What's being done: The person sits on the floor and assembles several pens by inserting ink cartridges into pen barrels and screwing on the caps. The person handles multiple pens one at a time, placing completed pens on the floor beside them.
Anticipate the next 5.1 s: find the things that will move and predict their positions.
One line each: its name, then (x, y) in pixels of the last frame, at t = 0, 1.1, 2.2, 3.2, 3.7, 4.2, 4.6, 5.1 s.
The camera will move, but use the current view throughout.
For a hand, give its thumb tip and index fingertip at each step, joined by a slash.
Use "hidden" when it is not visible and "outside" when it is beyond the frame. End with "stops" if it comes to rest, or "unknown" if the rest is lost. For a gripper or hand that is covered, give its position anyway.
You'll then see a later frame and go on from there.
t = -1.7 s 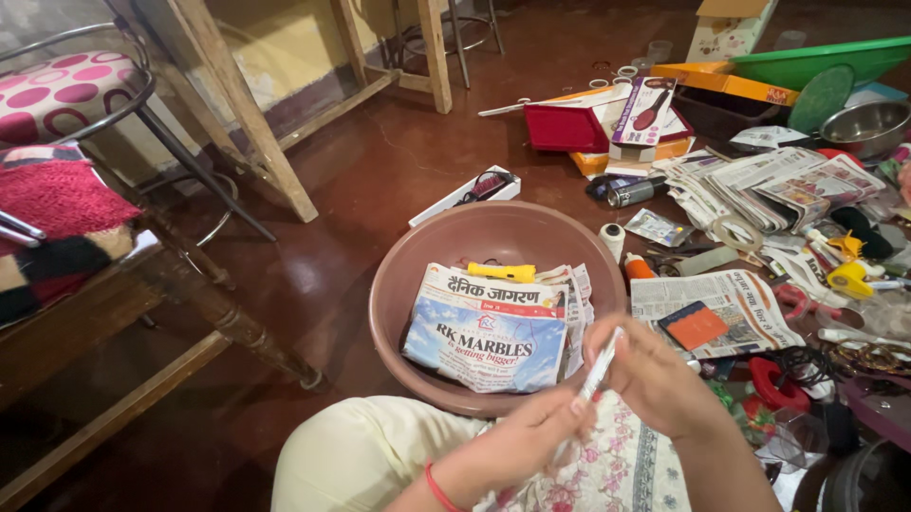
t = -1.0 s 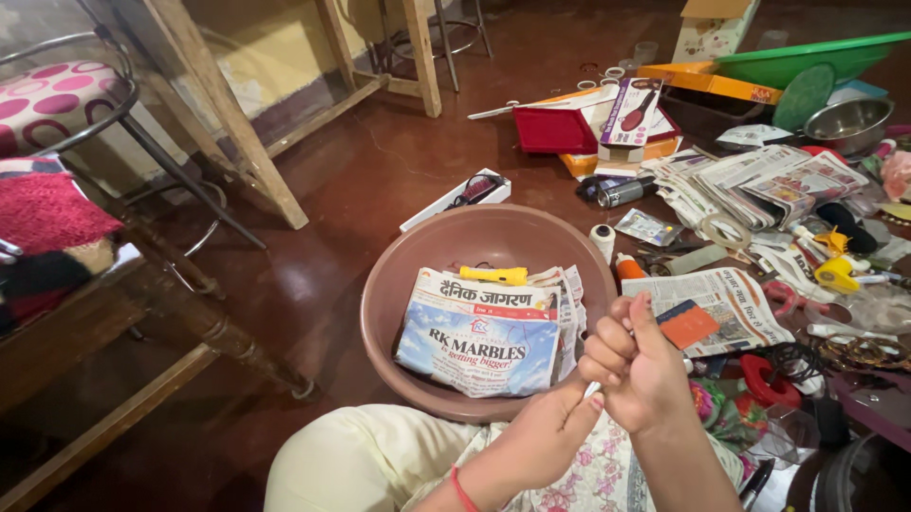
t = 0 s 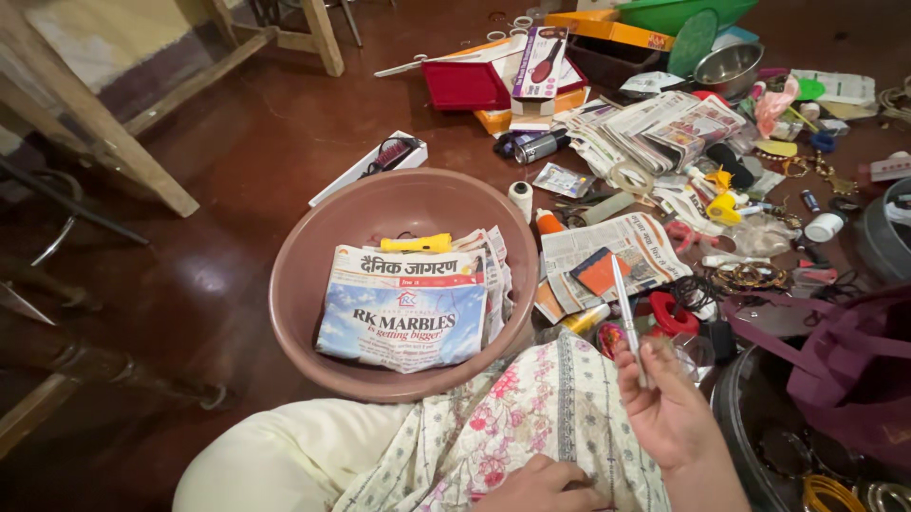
silver pen barrel with pointed tip: (623, 302) (533, 356) (542, 369) (549, 352) (553, 343) (583, 374) (580, 365) (551, 329)
silver pen upper half: (638, 363) (520, 354) hidden hidden (518, 356) (551, 415) (551, 414) (518, 355)
left hand: outside/(604, 503) (528, 373)/(513, 376) (539, 383)/(531, 397) (550, 408)/(544, 447) (520, 377)/(510, 378) (558, 415)/(543, 457) (545, 413)/(529, 462) (519, 378)/(505, 385)
right hand: (650, 352)/(646, 346) (598, 282)/(576, 313) (624, 284)/(568, 296) (701, 340)/(603, 333) (605, 290)/(571, 292) (710, 324)/(606, 325) (693, 324)/(578, 307) (551, 333)/(545, 322)

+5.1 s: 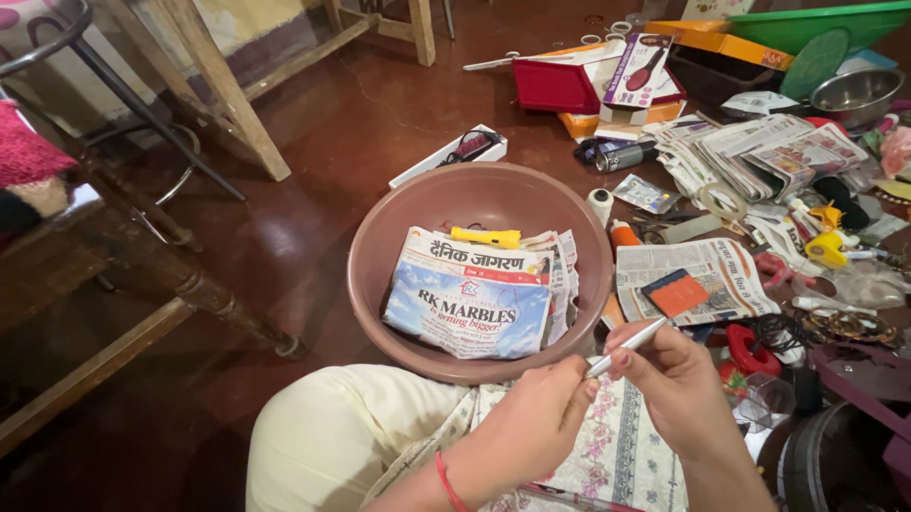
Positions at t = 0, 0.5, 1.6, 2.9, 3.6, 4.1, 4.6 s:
silver pen barrel with pointed tip: (629, 347) (700, 312) (652, 332) (636, 348) (590, 361) (587, 362) (577, 361)
silver pen upper half: (591, 367) (577, 410) (556, 409) (540, 396) (521, 350) (504, 354) (485, 343)
white ink refill: hidden (617, 391) (555, 426) (549, 395) (546, 333) (546, 336) (533, 339)
left hand: (594, 389)/(576, 394) (575, 413)/(590, 438) (566, 416)/(574, 425) (547, 382)/(561, 397) (522, 346)/(537, 330) (499, 337)/(527, 332) (484, 328)/(499, 321)
right hand: (627, 351)/(620, 339) (716, 308)/(697, 300) (666, 326)/(649, 321) (624, 357)/(617, 356) (555, 373)/(559, 371) (559, 375)/(559, 374) (554, 374)/(550, 374)

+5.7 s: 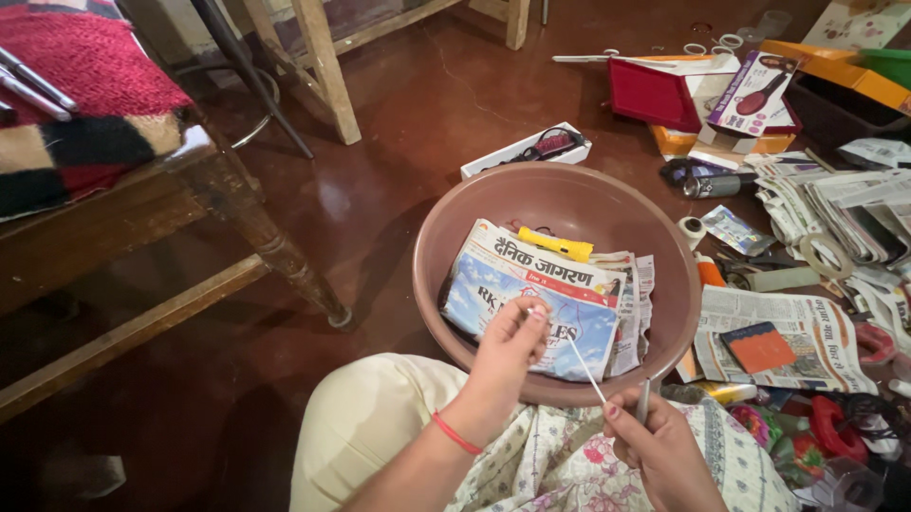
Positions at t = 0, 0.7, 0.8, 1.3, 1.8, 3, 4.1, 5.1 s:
silver pen barrel with pointed tip: (642, 401) (594, 279) (584, 275) (576, 280) (581, 286) hidden outside outside
silver pen upper half: (528, 314) (481, 303) (484, 303) (488, 305) (487, 304) (495, 313) (519, 364) (603, 400)
white ink refill: (587, 370) (569, 282) (564, 281) hidden hidden (580, 310) hidden hidden
left hand: (540, 312)/(547, 316) (493, 298)/(499, 301) (496, 298)/(502, 303) (500, 299)/(506, 303) (499, 302)/(505, 305) (507, 310)/(511, 314) (523, 342)/(529, 342) (609, 381)/(616, 384)
right hand: (614, 410)/(611, 410) (583, 295)/(587, 292) (578, 292)/(580, 289) (569, 290)/(578, 289) (573, 301)/(576, 300) (586, 324)/(587, 322) outside outside

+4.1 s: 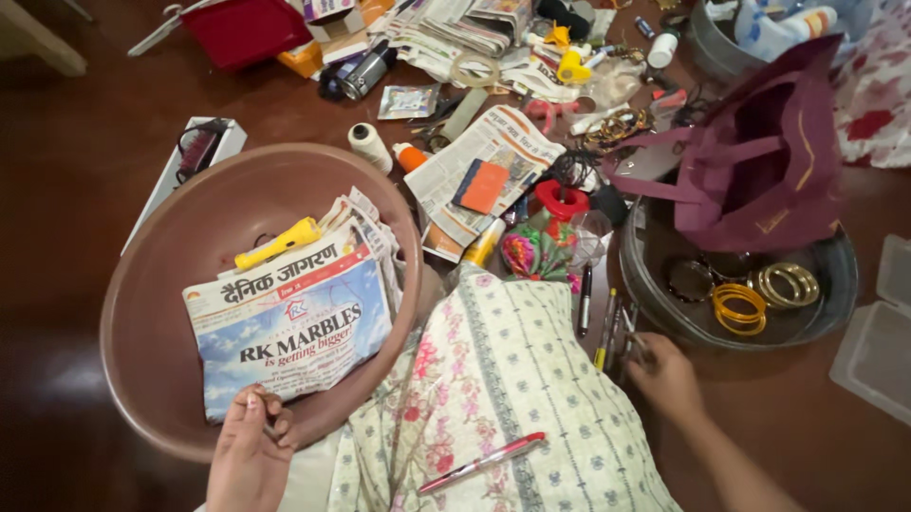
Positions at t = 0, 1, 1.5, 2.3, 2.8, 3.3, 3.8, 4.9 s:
silver pen barrel with pointed tip: (639, 350) (619, 321) (597, 289) (451, 379) (453, 412) (484, 354) hidden (457, 384)
silver pen upper half: (269, 424) (338, 397) (349, 395) (336, 382) (332, 379) (332, 371) (332, 378) (316, 381)
clear pen with yellow end: (606, 327) (591, 314) (570, 275) (374, 380) (375, 373) (380, 361) (379, 366) (357, 368)
yellow pen cap: (599, 358) (579, 334) (568, 321) (426, 408) (418, 389) (434, 376) (434, 376) (428, 390)
left hand: (253, 403)/(259, 396) (328, 376)/(337, 371) (342, 375)/(351, 371) (356, 373)/(362, 366) (346, 362)/(354, 357) (349, 355)/(353, 354) (346, 365)/(348, 359) (345, 358)/(339, 351)
right hand: (628, 362)/(634, 335) (589, 351)/(595, 339) (578, 309)/(574, 293) (427, 397)/(424, 406) (439, 403)/(436, 387) (444, 372)/(440, 370) (443, 357)/(424, 372) (427, 396)/(433, 382)

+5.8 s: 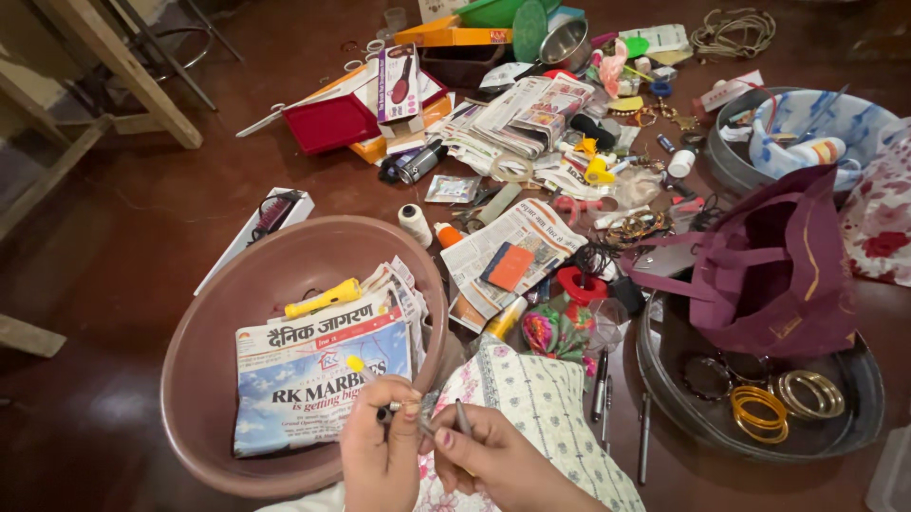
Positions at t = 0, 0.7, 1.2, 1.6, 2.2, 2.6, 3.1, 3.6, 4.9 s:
silver pen barrel with pointed tip: (463, 420) (468, 410) (470, 399) (486, 390) (481, 361) (477, 347) (488, 345) (488, 354) (516, 347)
silver pen upper half: (384, 415) (364, 409) (379, 382) (302, 363) (385, 389) (413, 432) (403, 428) (419, 430) (420, 446)
clear pen with yellow end: (399, 401) (385, 402) (398, 377) (341, 371) (410, 432) (412, 504) outside outside outside
yellow pen cap: hidden (439, 424) (464, 428) (482, 431) (473, 410) (460, 380) (456, 377) (456, 387) hidden
dark ink refill: hidden hidden hidden hidden (443, 370) (444, 381) (446, 394) hidden hidden
left hand: (412, 402)/(410, 399) (390, 395)/(386, 388) (402, 375)/(401, 369) (328, 343)/(330, 343) (407, 391)/(413, 388) (428, 451)/(444, 447) (407, 442)/(421, 447) (433, 446)/(446, 443) (428, 463)/(443, 465)
right hand: (437, 438)/(431, 446) (431, 433)/(437, 427) (448, 413)/(433, 415) (472, 405)/(454, 408) (461, 375)/(456, 389) (458, 356)/(461, 377) (463, 374)/(452, 370) (462, 381)/(456, 382) (489, 373)/(477, 373)

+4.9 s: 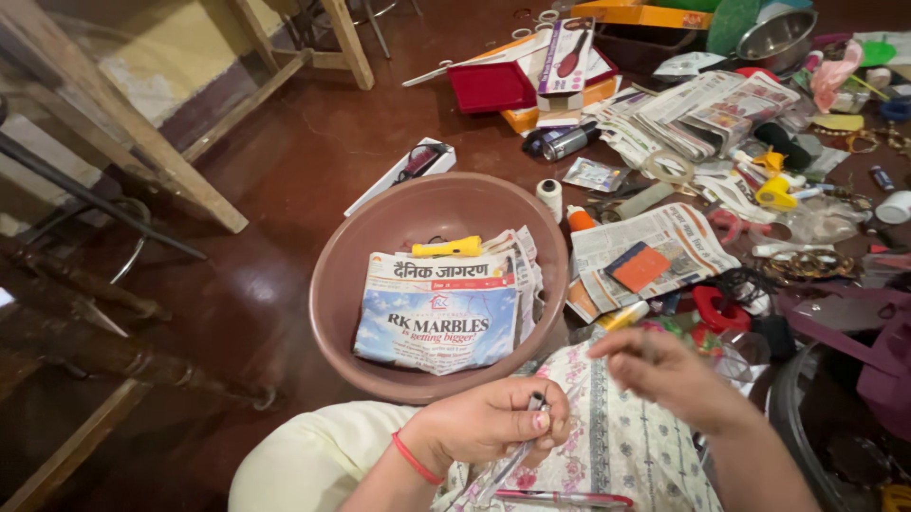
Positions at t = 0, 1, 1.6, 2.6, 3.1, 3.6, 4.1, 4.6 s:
silver pen barrel with pointed tip: (649, 348) outside outside (758, 384) (744, 385) (715, 394) (685, 404) (689, 407)
silver pen upper half: (537, 402) (697, 402) (671, 373) (526, 310) (528, 314) (525, 310) (530, 313) (538, 322)
clear pen with yellow end: (501, 469) (737, 451) (737, 451) hidden hidden hidden hidden hidden
dark ink refill: hidden (842, 395) (838, 391) (630, 329) (623, 330) (610, 338) (595, 343) (599, 349)
left hand: (542, 420)/(552, 428) (719, 416)/(719, 423) (692, 380)/(692, 386) (536, 294)/(538, 295) (538, 299)/(540, 296) (542, 303)/(543, 300) (548, 309)/(550, 306) (560, 317)/(562, 310)
right hand: (613, 364)/(597, 360) (897, 430)/(882, 428) (890, 425)/(872, 419) (712, 364)/(702, 359) (698, 363)/(692, 359) (670, 375)/(664, 369) (641, 385)/(630, 382) (646, 389)/(633, 388)

